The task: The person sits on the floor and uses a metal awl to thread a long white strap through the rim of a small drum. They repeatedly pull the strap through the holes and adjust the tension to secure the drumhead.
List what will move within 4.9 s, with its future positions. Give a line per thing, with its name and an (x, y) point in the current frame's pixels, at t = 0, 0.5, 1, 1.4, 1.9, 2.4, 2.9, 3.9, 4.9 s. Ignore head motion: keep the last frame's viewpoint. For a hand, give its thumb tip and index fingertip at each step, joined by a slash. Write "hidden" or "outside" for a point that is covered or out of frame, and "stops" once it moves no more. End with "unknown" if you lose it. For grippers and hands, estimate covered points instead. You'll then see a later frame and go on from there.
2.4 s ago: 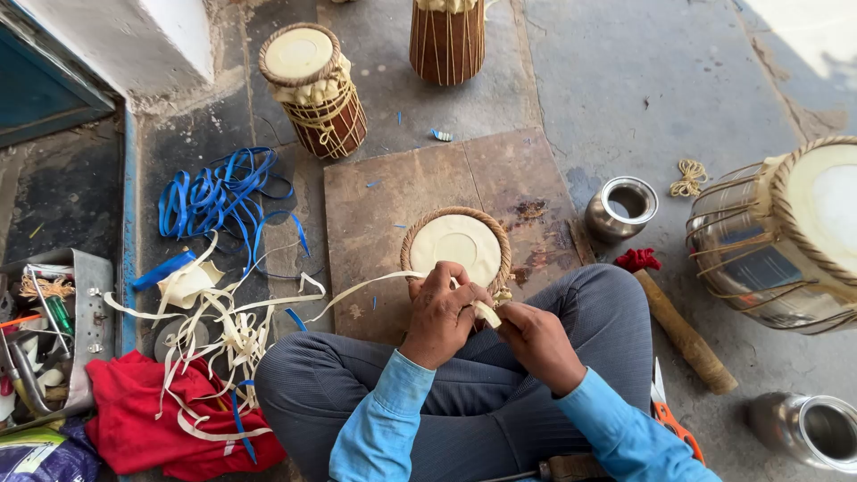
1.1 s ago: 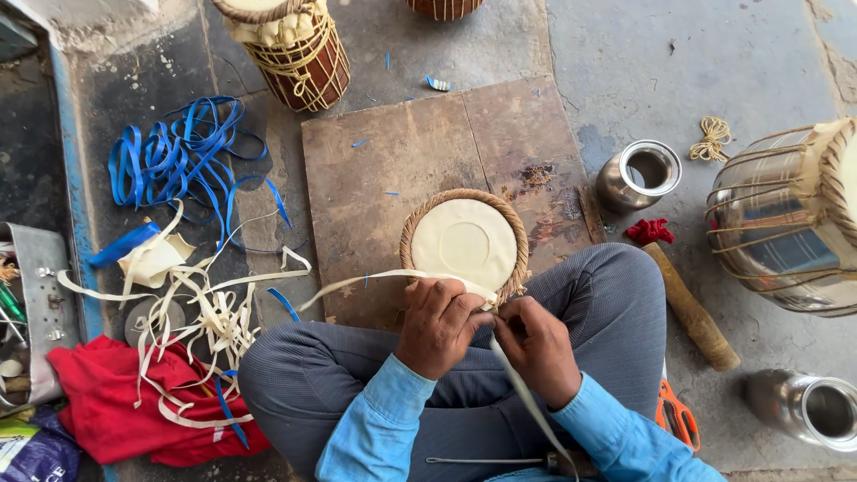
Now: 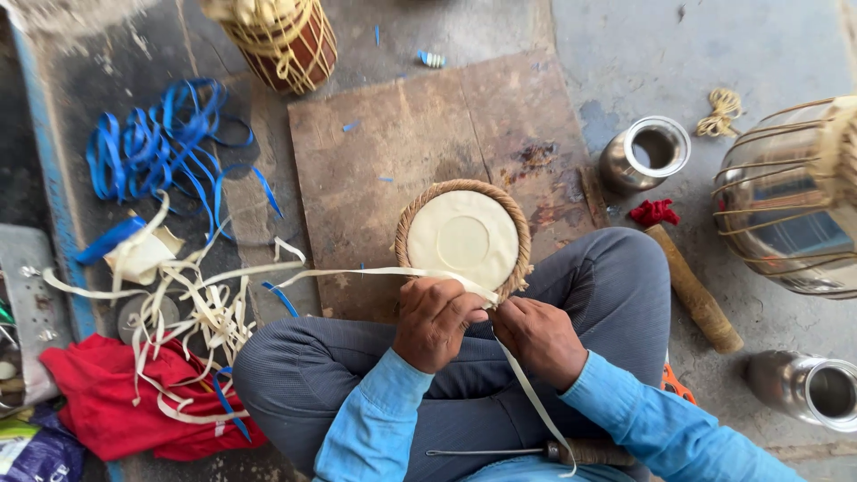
small red drum with braided rim: (463, 245) (453, 231) (434, 211) (423, 209) (418, 208) stops
long white strap: (482, 293) (503, 285) (456, 213) (441, 209) (433, 217) (417, 208) (425, 202) (434, 215) (437, 222)
metal awl with wooden handle: (554, 451) (553, 459) (555, 292) (528, 279) (530, 243) (500, 244) (492, 261) (508, 273) (516, 276)
left hand: (488, 313)/(481, 300) (469, 262)/(466, 258) (435, 192)/(405, 170) (439, 192)/(401, 175) (438, 184)/(390, 177) (418, 173)/(374, 172) (423, 169)/(381, 164) (435, 192)/(392, 173) (449, 199)/(398, 178)
right hand: (492, 323)/(504, 321) (589, 481)/(565, 444) (568, 327)/(565, 278) (541, 313)/(541, 261) (546, 273)/(541, 226) (517, 268)/(516, 227) (515, 280)/(509, 241) (539, 296)/(536, 245) (557, 285)/(558, 238)

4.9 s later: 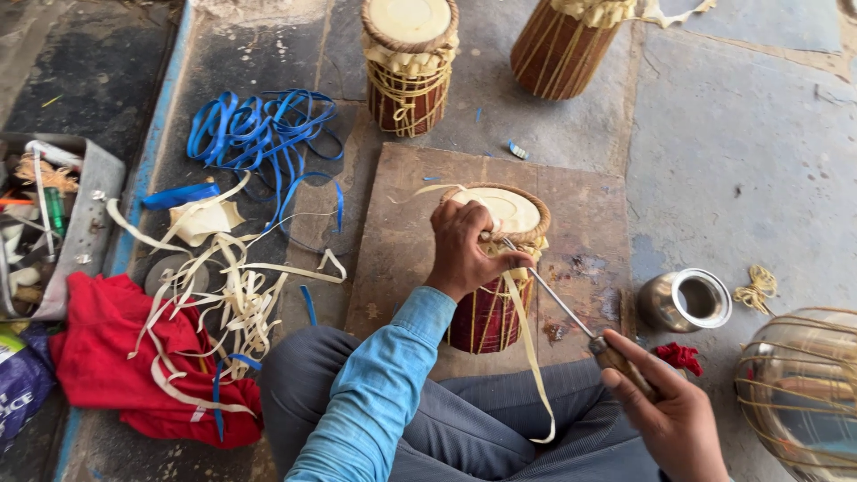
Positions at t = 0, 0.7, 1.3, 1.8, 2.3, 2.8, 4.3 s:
small red drum with braided rim: (493, 268) (491, 271) (499, 275) (505, 275) (506, 266) (504, 285) (512, 298)
long white strap: (510, 284) (504, 287) (527, 302) (545, 336) (545, 305) (567, 324) (535, 348)
metal awl with wooden handle: (599, 345) (596, 340) (530, 368) (538, 392) (529, 430) (529, 430) (524, 394)
left hand: (530, 268)/(487, 236) (530, 273)/(487, 238) (527, 251)/(501, 251) (534, 286)/(533, 271) (528, 291)/(546, 286) (520, 299)/(516, 280) (516, 317)/(511, 308)
right hand: (607, 376)/(617, 333) (611, 366)/(607, 332) (508, 388)/(531, 339) (520, 360)/(537, 320) (530, 286)/(546, 264) (689, 400)/(693, 395) (534, 393)/(526, 381)

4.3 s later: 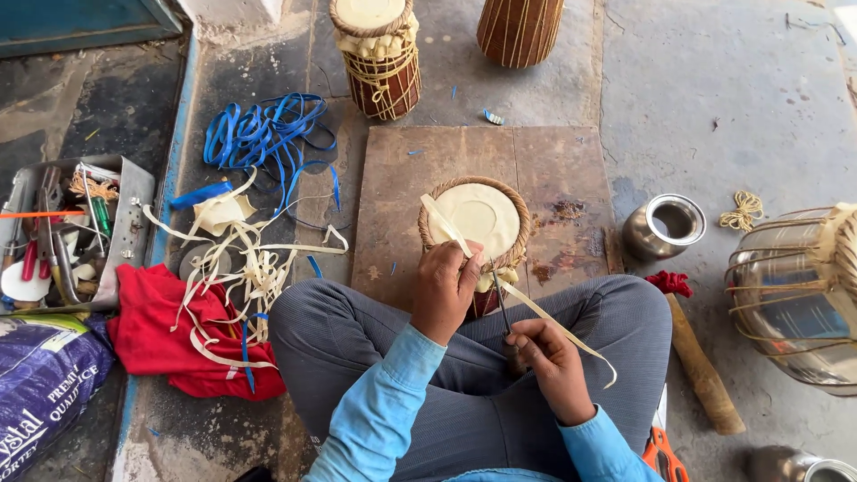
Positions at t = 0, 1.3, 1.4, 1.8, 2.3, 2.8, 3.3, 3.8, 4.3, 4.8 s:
small red drum with braided rim: (475, 241) (470, 223) (473, 225) (477, 239) (483, 255) stops
long white strap: (502, 283) (490, 226) (482, 219) (505, 280) (502, 299) (513, 313) (501, 312) (506, 320) (513, 301) (509, 306)
metal awl with wooden handle: (512, 340) (500, 270) (520, 317) (472, 396) (494, 385) stops
left hand: (480, 257)/(477, 251) (476, 179)/(461, 172) (467, 165)/(457, 163) (503, 251)/(492, 244) (501, 310)/(497, 299) (498, 308)/(479, 287) (492, 311)/(500, 294) (492, 313)/(500, 296) (495, 308)/(504, 275) (500, 308)/(502, 276)
right hand: (523, 339)/(514, 330) (502, 305)/(508, 298) (504, 331)/(508, 313) (482, 411)/(464, 390) (507, 329)/(513, 326) (551, 393)/(556, 366) (510, 345)/(514, 340) (508, 363)/(517, 361) (495, 352)/(506, 347) (480, 385)/(488, 367)

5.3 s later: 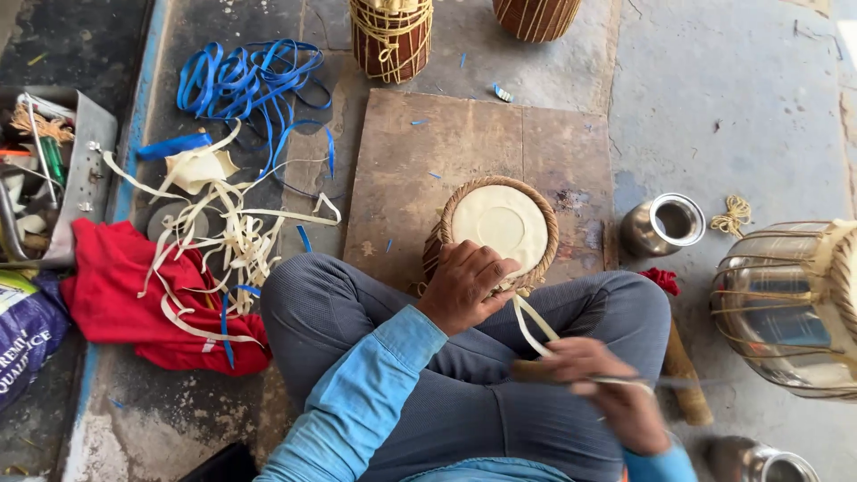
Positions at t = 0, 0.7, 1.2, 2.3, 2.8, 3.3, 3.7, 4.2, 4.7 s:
small red drum with braided rim: (495, 238) (493, 242) (494, 239) (495, 215) (502, 212) (505, 202) (507, 193) (504, 190) (489, 187)
long white strap: (520, 305) (509, 307) (519, 309) (529, 288) (529, 272) (520, 244) (513, 215) stops
metal awl with wooden handle: (609, 379) (582, 289) (629, 283) (719, 290) (720, 236) (735, 198) (612, 146) (584, 143) (510, 148)
left hand: (511, 297)/(518, 265) (507, 298)/(514, 249) (510, 299)/(517, 249) (516, 273)/(509, 259) (519, 254)/(511, 241) (505, 209)/(507, 189) (507, 204)/(510, 183) (501, 197)/(504, 177) (498, 195)/(503, 172)
right hand: (573, 377)/(560, 370) (554, 277)/(552, 276) (603, 285)/(605, 274) (716, 304)/(730, 278) (735, 247)/(744, 232) (748, 143)/(732, 150) (652, 94)/(633, 112) (630, 71)/(610, 87) (578, 56)/(561, 68)

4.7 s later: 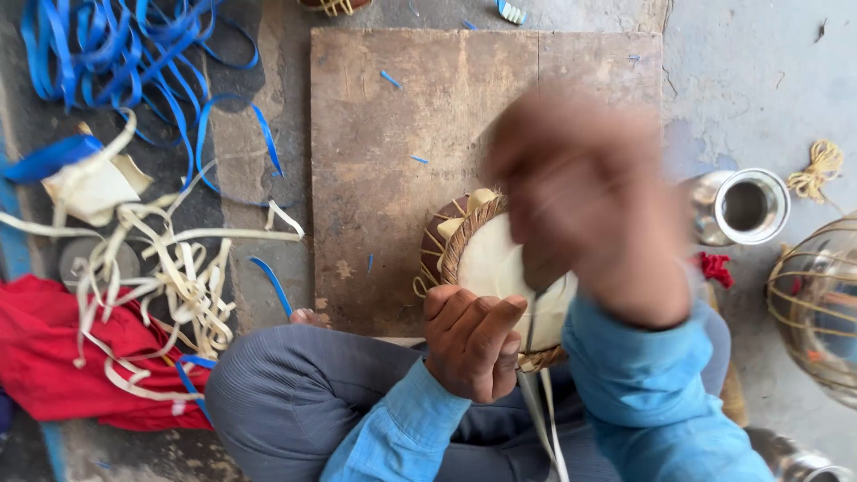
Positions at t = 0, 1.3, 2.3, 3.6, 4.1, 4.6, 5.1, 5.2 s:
small red drum with braided rim: (495, 268) (521, 308) (521, 308) (521, 308) (521, 308) (505, 310) (542, 312) (544, 307)
long white strap: (533, 388) (509, 468) (492, 422) (482, 413) (495, 404) outside stops
metal awl with wooden handle: (538, 281) (548, 283) (548, 283) (548, 283) (562, 306) (565, 316) (848, 412) outside
left hand: (513, 332)/(522, 291) (488, 387)/(487, 394) (513, 392)/(514, 384) (495, 345)/(498, 335) (491, 344)/(502, 340) (524, 383)/(563, 393) (528, 379)/(557, 390) (524, 376)/(552, 387)
right hand: (710, 140)/(656, 138) (510, 432)/(498, 436) (531, 421)/(547, 425) (590, 388)/(573, 367) (665, 354)/(649, 262) (677, 313)/(589, 245) outside unknown

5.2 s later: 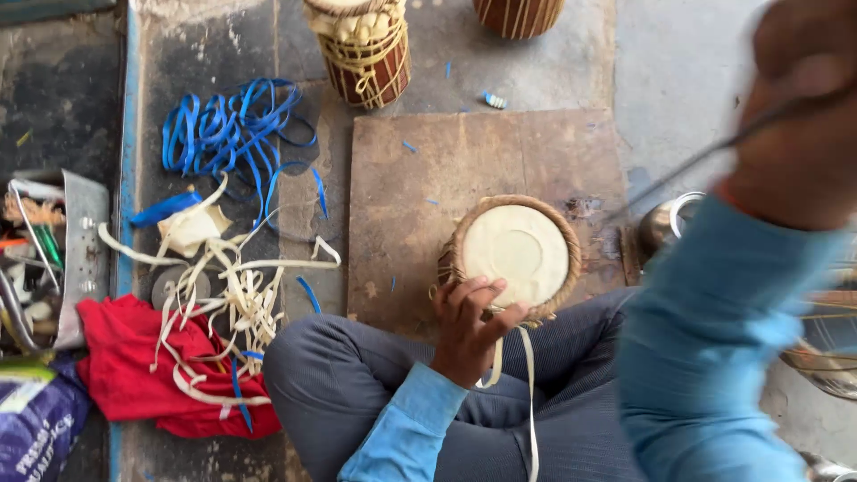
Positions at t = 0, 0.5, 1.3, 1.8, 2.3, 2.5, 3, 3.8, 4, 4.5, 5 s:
small red drum with braided rim: (512, 260) (510, 254) (507, 254) (513, 254) (512, 253) (517, 253) (513, 243) (501, 215) (501, 212) (513, 192) (517, 196)
long white strap: (524, 337) (524, 337) (504, 334) (510, 330) (514, 329) (515, 325) (518, 322) (536, 232) (538, 231) (560, 179) (559, 176)
metal awl with wooden handle: (783, 114) (565, 395) (557, 388) stops
left hand: (506, 321)/(522, 312) (513, 344)/(512, 287) (529, 390)/(510, 282) (529, 354)/(508, 278) (529, 352)/(503, 275) (530, 352)/(507, 277) (511, 315)/(509, 267) (512, 220)/(521, 191) (514, 219)/(522, 188) (542, 152)/(544, 137) (540, 162)/(538, 144)
right hand: (661, 134)/(613, 78) (549, 429)/(525, 403) (522, 299)/(524, 283) (518, 289)/(524, 286) (519, 294)/(528, 287) (521, 281)/(529, 280) (514, 300)/(518, 278) (532, 178)/(534, 176) (530, 196)/(530, 177) (564, 125)/(559, 125) (549, 105)/(542, 109)

